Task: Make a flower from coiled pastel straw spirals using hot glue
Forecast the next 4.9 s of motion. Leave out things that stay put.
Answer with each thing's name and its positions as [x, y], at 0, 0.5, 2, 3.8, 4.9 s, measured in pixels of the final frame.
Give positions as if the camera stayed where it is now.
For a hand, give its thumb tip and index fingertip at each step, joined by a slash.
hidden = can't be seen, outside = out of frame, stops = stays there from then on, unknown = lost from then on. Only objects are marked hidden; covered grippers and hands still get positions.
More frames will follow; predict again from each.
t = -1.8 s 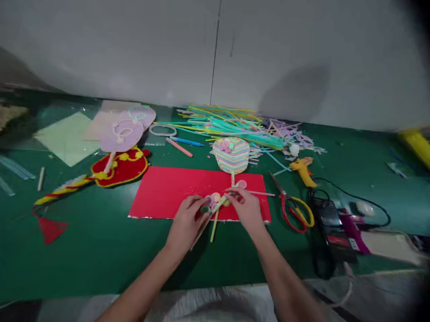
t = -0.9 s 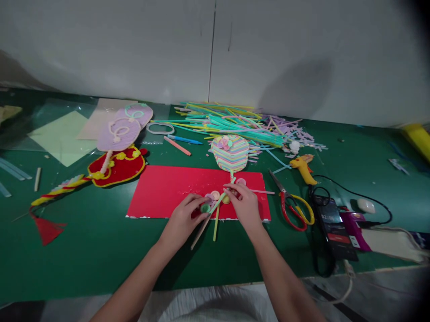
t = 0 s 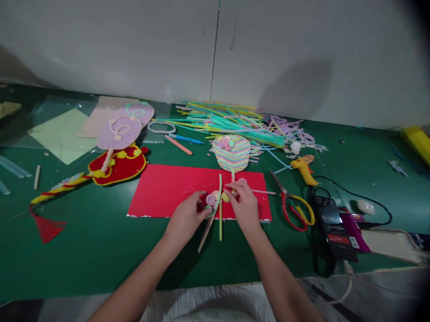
bunch of pastel straw spirals: [216, 201] [217, 201] [212, 206] [214, 173] [214, 181]
left hand: [210, 209]/[208, 196] [210, 210]/[211, 199] [206, 214]/[209, 205] [203, 170]/[204, 171] [212, 180]/[208, 175]
right hand: [229, 191]/[226, 187] [226, 203]/[230, 198] [214, 197]/[219, 197] unknown

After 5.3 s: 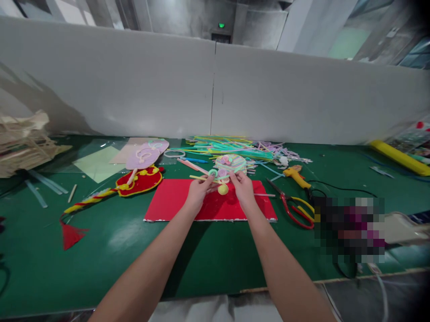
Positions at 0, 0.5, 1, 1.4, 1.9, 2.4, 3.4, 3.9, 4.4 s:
bunch of pastel straw spirals: [220, 180] [219, 181] [221, 181] [222, 182] [223, 184] [225, 185] [226, 187] [219, 181] [218, 181]
left hand: [215, 174]/[213, 176] [208, 169]/[212, 177] [219, 176]/[216, 178] [219, 178]/[216, 180] [223, 183]/[220, 180] [225, 185]/[222, 181] [226, 185]/[223, 181] [219, 180]/[215, 177] [217, 180]/[214, 177]
right hand: [230, 172]/[231, 179] [231, 171]/[229, 176] [232, 171]/[232, 178] [231, 171]/[232, 177] [230, 172]/[231, 174] [230, 172]/[230, 176] [228, 176]/[228, 173] [224, 179]/[220, 177] [219, 183]/[221, 188]

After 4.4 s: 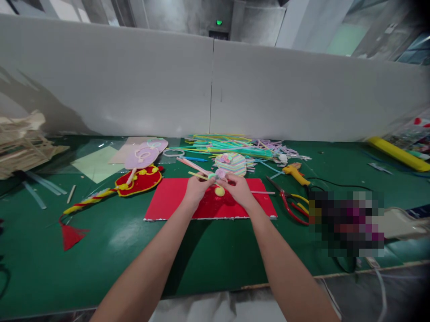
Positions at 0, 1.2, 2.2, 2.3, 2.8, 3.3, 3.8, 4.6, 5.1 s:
left hand: [217, 178]/[214, 176] [219, 180]/[215, 176] [217, 183]/[214, 179] [217, 182]/[215, 179] [216, 183]/[213, 183] [218, 184]/[213, 184] [218, 185]/[213, 186] [220, 184]/[216, 183] [218, 178]/[215, 180]
right hand: [219, 181]/[221, 187] [222, 179]/[219, 179] [219, 179]/[217, 177] [219, 178]/[218, 179] [221, 178]/[224, 184] [221, 178]/[224, 183] [220, 177]/[223, 184] [222, 178]/[225, 183] [220, 180]/[220, 181]

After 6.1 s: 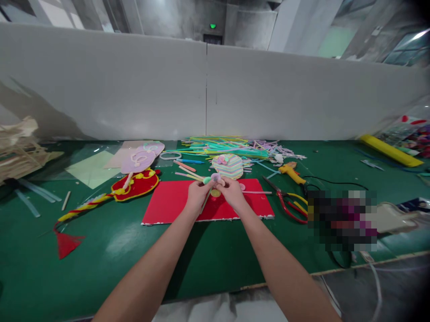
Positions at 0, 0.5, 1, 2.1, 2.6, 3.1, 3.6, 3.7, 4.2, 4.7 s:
right hand: [215, 184]/[219, 189] [216, 180]/[213, 180] [216, 182]/[216, 179] [216, 181]/[215, 179] [220, 178]/[220, 179] [219, 178]/[219, 180] [217, 180]/[219, 183] [218, 179]/[220, 184] [219, 178]/[218, 180] [220, 178]/[219, 179]

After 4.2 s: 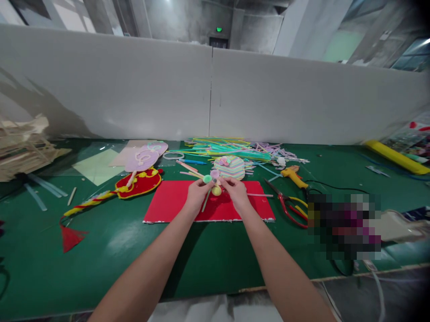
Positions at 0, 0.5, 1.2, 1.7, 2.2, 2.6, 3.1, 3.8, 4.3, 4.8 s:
pink straw spiral with tail: [253, 195] [253, 195] [253, 195] [243, 191] [239, 178] [209, 184] [212, 182] hidden hidden hidden
left hand: [216, 181]/[214, 180] [217, 181]/[215, 180] [215, 179]/[213, 181] [203, 171]/[209, 177] [199, 170]/[212, 181] [206, 172]/[212, 186] [217, 190]/[220, 190] [218, 185]/[217, 187] stops
right hand: [221, 179]/[219, 181] [221, 179]/[220, 180] [226, 175]/[222, 175] [246, 192]/[247, 191] [247, 182]/[244, 183] [222, 187]/[218, 189] [223, 189]/[219, 189] [222, 185]/[222, 181] [224, 183]/[226, 181] [227, 181]/[224, 179]

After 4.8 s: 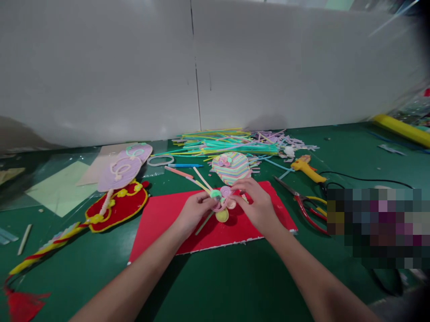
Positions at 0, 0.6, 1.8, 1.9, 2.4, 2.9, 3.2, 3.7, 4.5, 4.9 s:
bunch of pastel straw spirals: [222, 201] [225, 210] [224, 207] [221, 203] [222, 199] [222, 200] [224, 198] [228, 212] [227, 219] [231, 191]
pink straw spiral with tail: hidden hidden hidden hidden hidden hidden hidden [226, 222] [226, 230] [227, 197]
left hand: [220, 200]/[219, 202] [228, 210]/[226, 209] [224, 206]/[223, 203] [222, 204]/[222, 201] [220, 198]/[221, 198] [221, 197]/[217, 200] [223, 198]/[221, 199] [201, 191]/[223, 191] [204, 198]/[210, 203] [198, 177]/[197, 176]
right hand: [235, 194]/[230, 192] [234, 198]/[225, 196] [228, 196]/[230, 183] [224, 202]/[225, 196] [224, 202]/[223, 199] [222, 202]/[221, 196] [225, 201]/[223, 195] [229, 214]/[223, 207] [231, 223]/[226, 216] [233, 195]/[229, 187]

